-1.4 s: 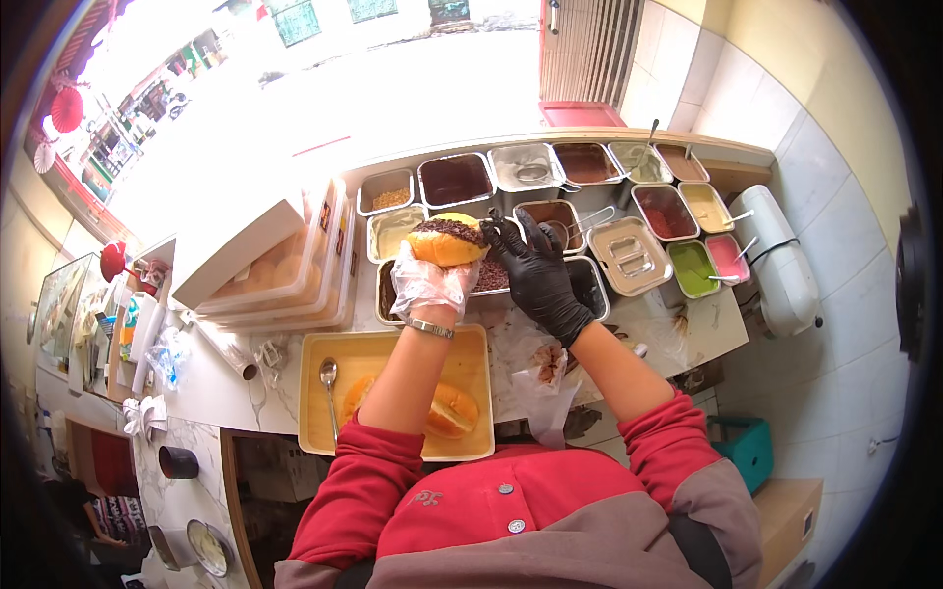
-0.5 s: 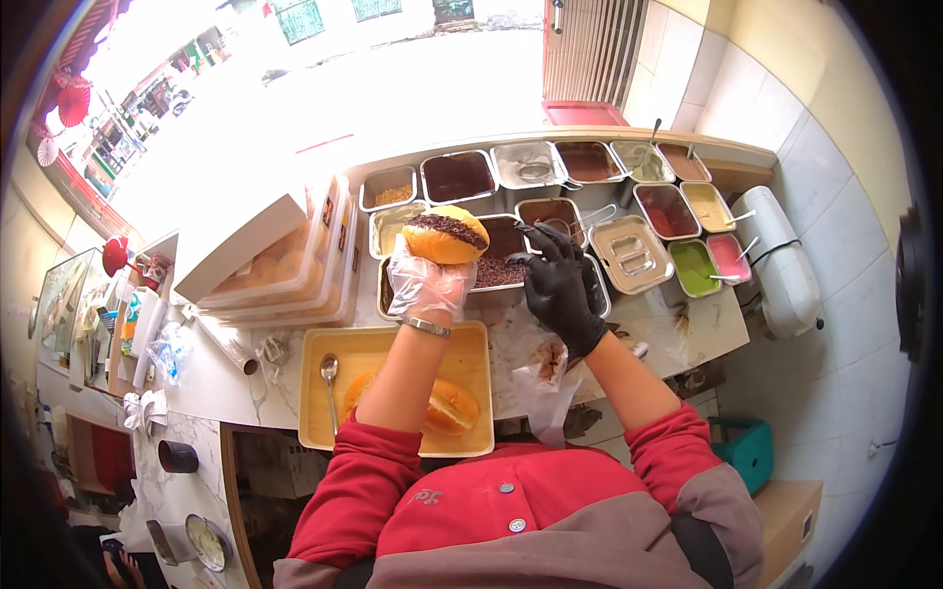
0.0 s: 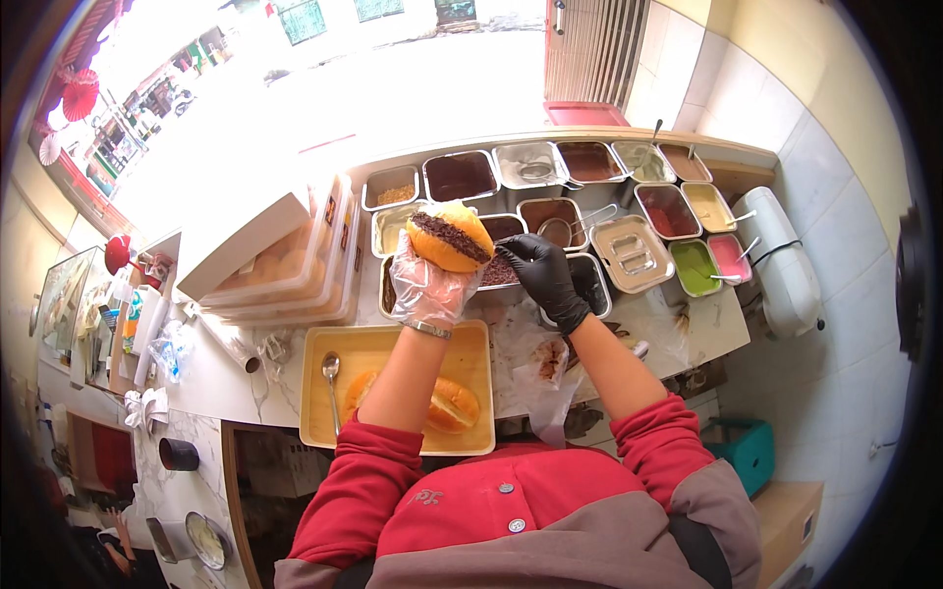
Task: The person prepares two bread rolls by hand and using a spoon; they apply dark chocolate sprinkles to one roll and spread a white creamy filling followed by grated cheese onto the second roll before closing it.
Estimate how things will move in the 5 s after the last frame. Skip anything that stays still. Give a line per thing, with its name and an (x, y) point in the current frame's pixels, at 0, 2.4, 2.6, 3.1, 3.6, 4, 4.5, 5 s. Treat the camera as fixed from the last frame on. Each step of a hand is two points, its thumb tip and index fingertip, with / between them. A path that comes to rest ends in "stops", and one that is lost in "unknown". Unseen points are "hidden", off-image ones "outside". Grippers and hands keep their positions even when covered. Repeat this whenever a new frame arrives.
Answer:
bread roll with chocolate sprinkles: (449, 237) (430, 258) (433, 255) stops
left hand: (409, 228)/(444, 206) (393, 257)/(418, 232) (398, 251)/(422, 228) (393, 250)/(422, 226) (395, 250)/(423, 223) (399, 244)/(423, 222) (397, 248)/(422, 219) (415, 237)/(434, 221)
right hand: (500, 255)/(501, 243) (468, 243)/(458, 235) (465, 238)/(456, 233) (447, 226)/(437, 225) (432, 229)/(419, 223) (433, 225)/(425, 214) (442, 270)/(419, 237) (454, 255)/(439, 221)

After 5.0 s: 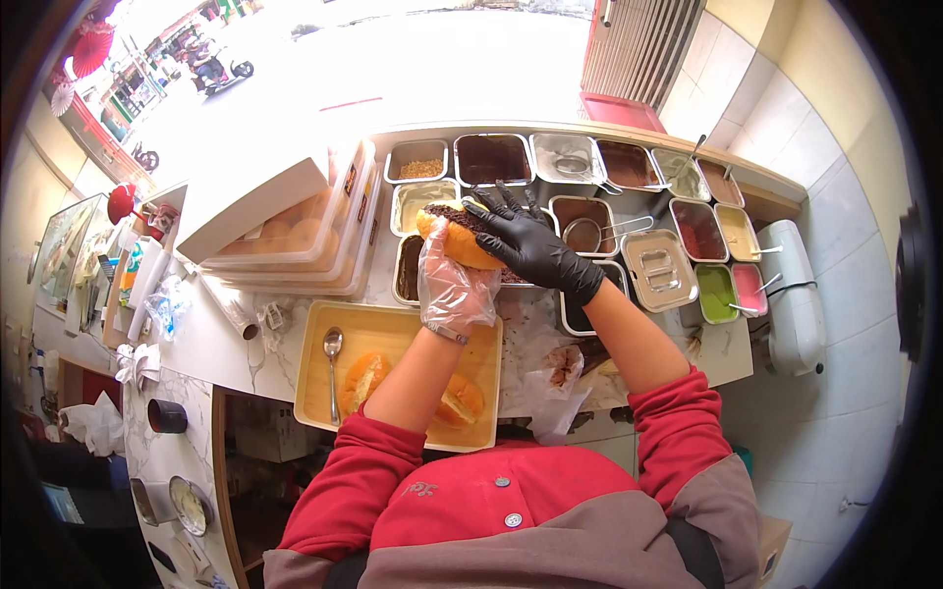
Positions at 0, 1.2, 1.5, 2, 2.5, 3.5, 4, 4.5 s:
bread roll with chocolate sprinkles: (460, 236) (467, 240) (468, 237) (469, 237) stops
right hand: (479, 245)/(466, 206) (494, 247)/(476, 211) (508, 273)/(493, 221) (495, 285)/(483, 231) unknown

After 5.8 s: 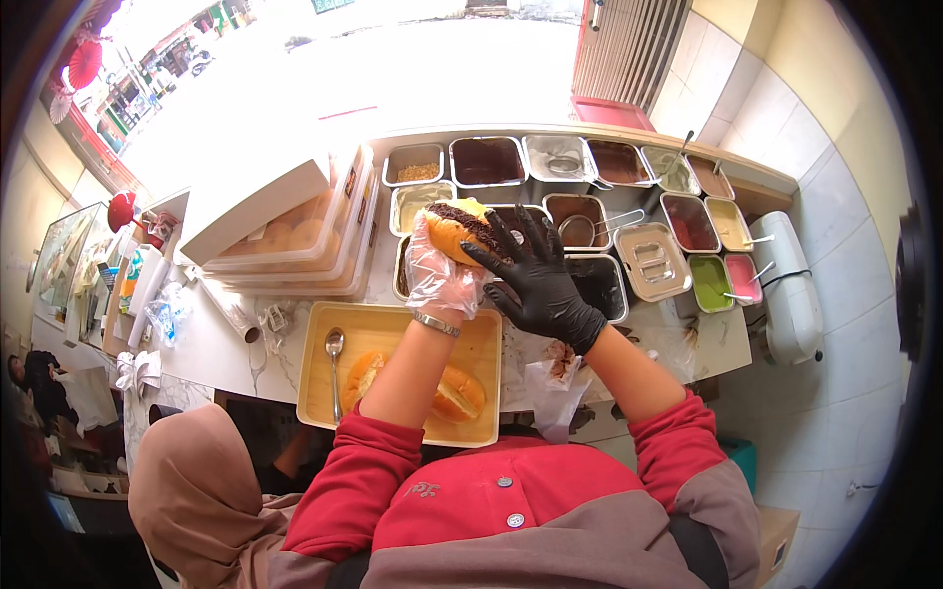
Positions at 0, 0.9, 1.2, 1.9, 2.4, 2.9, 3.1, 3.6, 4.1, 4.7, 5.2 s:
bread roll with chocolate sprinkles: (463, 231) (479, 240) (481, 240) (479, 240) (489, 244) (457, 227) (459, 225) stops
left hand: (417, 214)/(457, 202) (461, 220)/(474, 211) (463, 218)/(475, 211) (477, 231)/(483, 211) (465, 217)/(483, 208) (406, 213)/(439, 200) (407, 210)/(442, 199) stops
right hand: (491, 285)/(471, 241) (507, 285)/(492, 234) (508, 285)/(494, 233) (520, 269)/(506, 224) (523, 221)/(520, 217) (513, 240)/(515, 232) (497, 251)/(498, 237) (501, 250)/(506, 245) (507, 242)/(512, 229) (516, 250)/(513, 226) (514, 262)/(501, 213)

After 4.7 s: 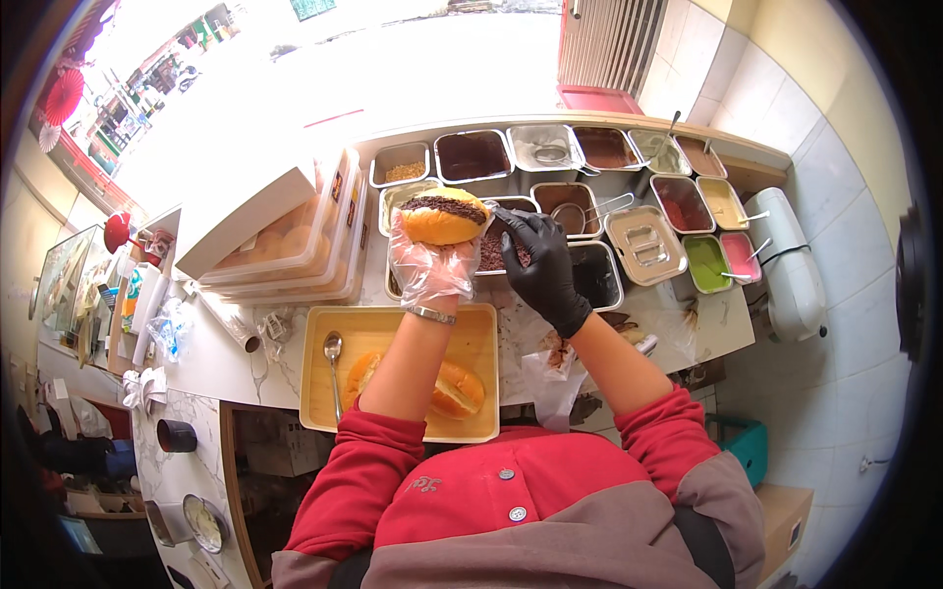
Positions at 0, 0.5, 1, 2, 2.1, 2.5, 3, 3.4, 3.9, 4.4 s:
bread roll with chocolate sprinkles: (443, 216) (447, 215) (448, 216) (248, 447) (231, 483) (232, 509) (308, 398) (380, 362) (454, 364) (449, 369)
split bread roll: (457, 390) (457, 390) (457, 390) (457, 390) (457, 390) (457, 390) (457, 390) (463, 369) (536, 358) (496, 355)
left hand: (393, 210)/(431, 192) (395, 212)/(432, 191) (395, 211)/(436, 185) (221, 438)/(234, 403) (210, 489)/(215, 450) (211, 521)/(214, 492) (278, 386)/(303, 370) (349, 348)/(377, 337) (425, 348)/(451, 341) (362, 343)/(384, 330)
right hand: (504, 242)/(499, 219) (504, 255)/(486, 206) (527, 203)/(522, 197) (400, 343)/(391, 361) (360, 362)/(348, 374) (271, 425)/(272, 433) (458, 390)/(481, 329) (460, 395)/(491, 337) (525, 383)/(566, 329) (498, 377)/(507, 320)

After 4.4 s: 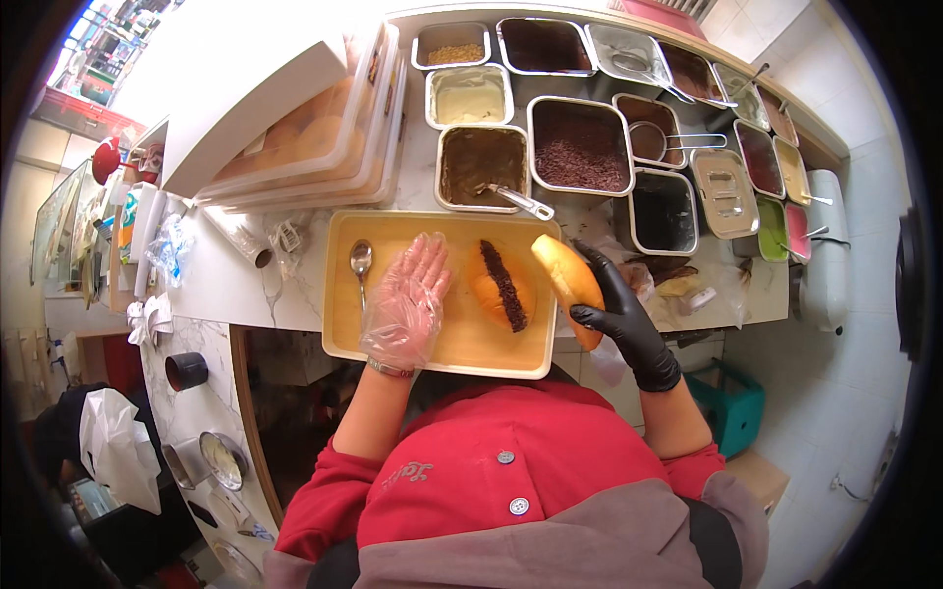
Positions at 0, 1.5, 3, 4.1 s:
split bread roll: (567, 287) (463, 364) (439, 341) (325, 374)
metal spoon: (362, 275) (362, 275) (503, 329) hidden
left hand: (400, 256)/(424, 238) (523, 102)/(567, 110) (435, 339)/(447, 339) (286, 378)/(308, 332)
right hand: (567, 314)/(577, 244) (587, 160)/(586, 110) (498, 360)/(492, 339) (497, 82)/(499, 83)

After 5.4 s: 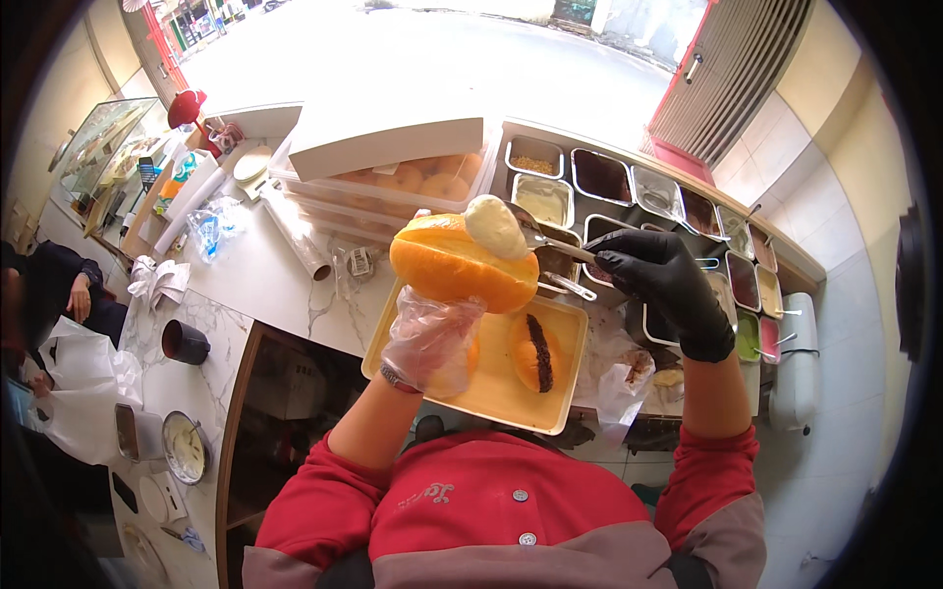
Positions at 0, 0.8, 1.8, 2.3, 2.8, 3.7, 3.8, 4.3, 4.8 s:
split bread roll: (464, 264) (445, 266) (438, 291) (429, 287) (434, 292) (443, 302) (447, 295) (444, 319) (465, 305)
metal spoon: (541, 239) (512, 262) (484, 304) (507, 304) (555, 301) (508, 278) (518, 247) (554, 208) (576, 195)
left hand: (477, 306)/(452, 228) (475, 310)/(419, 223) (471, 340)/(423, 243) (462, 330)/(405, 245) unknown
right hand: (604, 259)/(587, 251) (575, 293)/(558, 264) (552, 348)/(532, 310) (573, 354)/(560, 322) (605, 354)/(595, 323) (559, 314)/(548, 288) (579, 264)/(568, 249) (564, 214)/(568, 217) (600, 210)/(591, 208)

